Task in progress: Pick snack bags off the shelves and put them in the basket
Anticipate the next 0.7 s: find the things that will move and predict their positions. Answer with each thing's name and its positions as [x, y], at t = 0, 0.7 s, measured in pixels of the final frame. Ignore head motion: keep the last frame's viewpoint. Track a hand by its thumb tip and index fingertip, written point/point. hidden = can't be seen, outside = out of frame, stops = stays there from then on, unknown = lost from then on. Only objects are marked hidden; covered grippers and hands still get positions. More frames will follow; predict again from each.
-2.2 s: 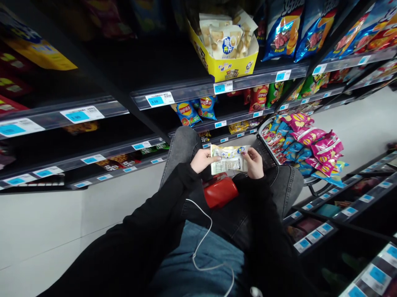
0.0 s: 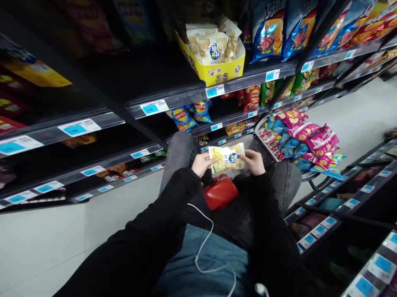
right hand: [238, 155]/[238, 153] [244, 153]/[246, 158]

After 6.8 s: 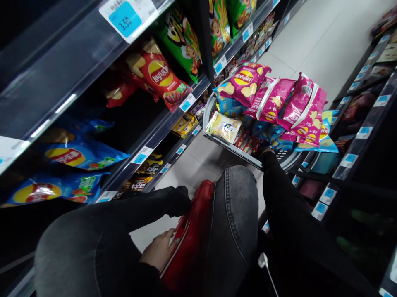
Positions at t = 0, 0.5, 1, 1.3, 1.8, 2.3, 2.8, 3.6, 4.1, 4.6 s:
small cream and yellow snack bag: hidden [264, 152] [225, 120] [219, 120] [218, 125] [221, 126] [224, 126] stops
small cream snack bag with blue logo: hidden hidden hidden hidden outside outside hidden [155, 212] [157, 208] [161, 206]

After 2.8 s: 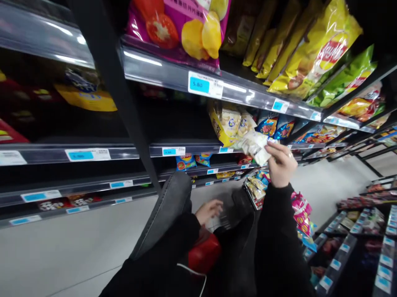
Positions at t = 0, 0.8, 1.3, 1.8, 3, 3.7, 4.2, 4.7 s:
small cream snack bag with blue logo: [256, 146] [218, 200] [218, 199] [218, 200] [218, 202] [217, 200] [218, 201] [216, 203]
left hand: [218, 208]/[221, 204] [222, 209]/[221, 193] [219, 205]/[218, 194] [219, 204]/[217, 192] [222, 210]/[217, 186] [220, 207]/[215, 200] [218, 207]/[212, 204] [219, 209]/[211, 206]
right hand: [267, 152]/[261, 149] [231, 210]/[231, 197] [231, 208]/[231, 201] [233, 204]/[232, 205] [235, 209]/[235, 198] [232, 211]/[234, 205] [235, 206]/[234, 200] [236, 210]/[236, 207]

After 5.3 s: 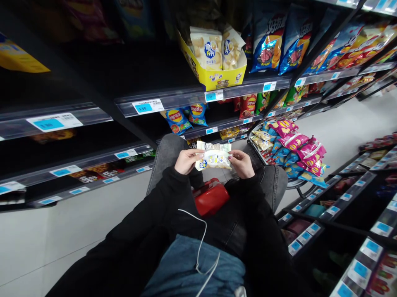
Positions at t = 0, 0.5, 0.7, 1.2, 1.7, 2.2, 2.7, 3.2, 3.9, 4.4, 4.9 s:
small cream snack bag with blue logo: [213, 156] [213, 155] [213, 156] [215, 155] [214, 158] [213, 159] [213, 162] [214, 166] [213, 172] [216, 166] [215, 166]
left hand: [204, 156]/[205, 152] [206, 155]/[204, 151] [204, 156]/[203, 151] [205, 157]/[204, 154] [207, 159]/[206, 154] [210, 160]/[208, 156] [209, 162]/[212, 156] [206, 158]/[211, 148] [217, 163]/[217, 166] [216, 160]/[216, 157] [215, 158]/[215, 166]
right hand: [229, 157]/[230, 154] [224, 158]/[227, 156] [224, 158]/[226, 157] [226, 158]/[226, 157] [225, 158]/[223, 157] [220, 159]/[222, 158] [221, 160]/[222, 158] [221, 163]/[221, 164] [217, 163]/[219, 162] [220, 159]/[221, 158] [219, 156]/[220, 157]

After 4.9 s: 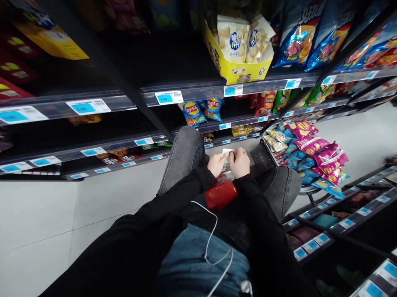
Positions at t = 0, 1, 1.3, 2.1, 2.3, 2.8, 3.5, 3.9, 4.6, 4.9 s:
small cream snack bag with blue logo: [227, 162] [220, 149] [220, 148] [220, 147] [225, 148] [229, 157] [229, 164] stops
left hand: [228, 153]/[227, 161] [226, 150]/[226, 142] [228, 151]/[227, 143] [225, 149]/[220, 140] [225, 150]/[209, 137] [228, 159]/[232, 156] [230, 157]/[229, 158] [230, 157]/[228, 159] [229, 161]/[229, 161] [229, 161]/[227, 160]
right hand: [232, 152]/[233, 153] [225, 158]/[230, 146] [228, 156]/[231, 146] [225, 155]/[226, 155] [229, 154]/[228, 154] [231, 163]/[233, 161] [234, 161]/[232, 160] [233, 158]/[234, 161] [238, 154]/[241, 159] [238, 154]/[242, 159]

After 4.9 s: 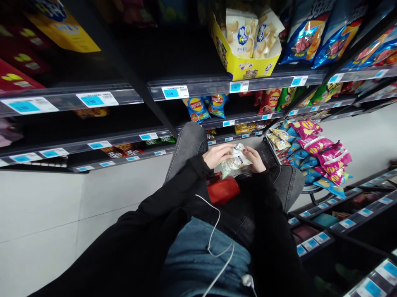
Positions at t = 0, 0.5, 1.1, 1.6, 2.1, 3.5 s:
small cream snack bag with blue logo: [234, 161] [240, 156] [240, 158] [238, 155] [237, 154] [239, 145]
left hand: [233, 157]/[231, 156] [232, 156]/[231, 152] [230, 158]/[233, 156] [230, 154]/[232, 152] [229, 150]/[231, 152] [226, 145]/[223, 144]
right hand: [243, 149]/[246, 155] [251, 146]/[253, 151] [247, 149]/[248, 153] [250, 148]/[248, 151] [250, 147]/[247, 151] [257, 142]/[253, 144]

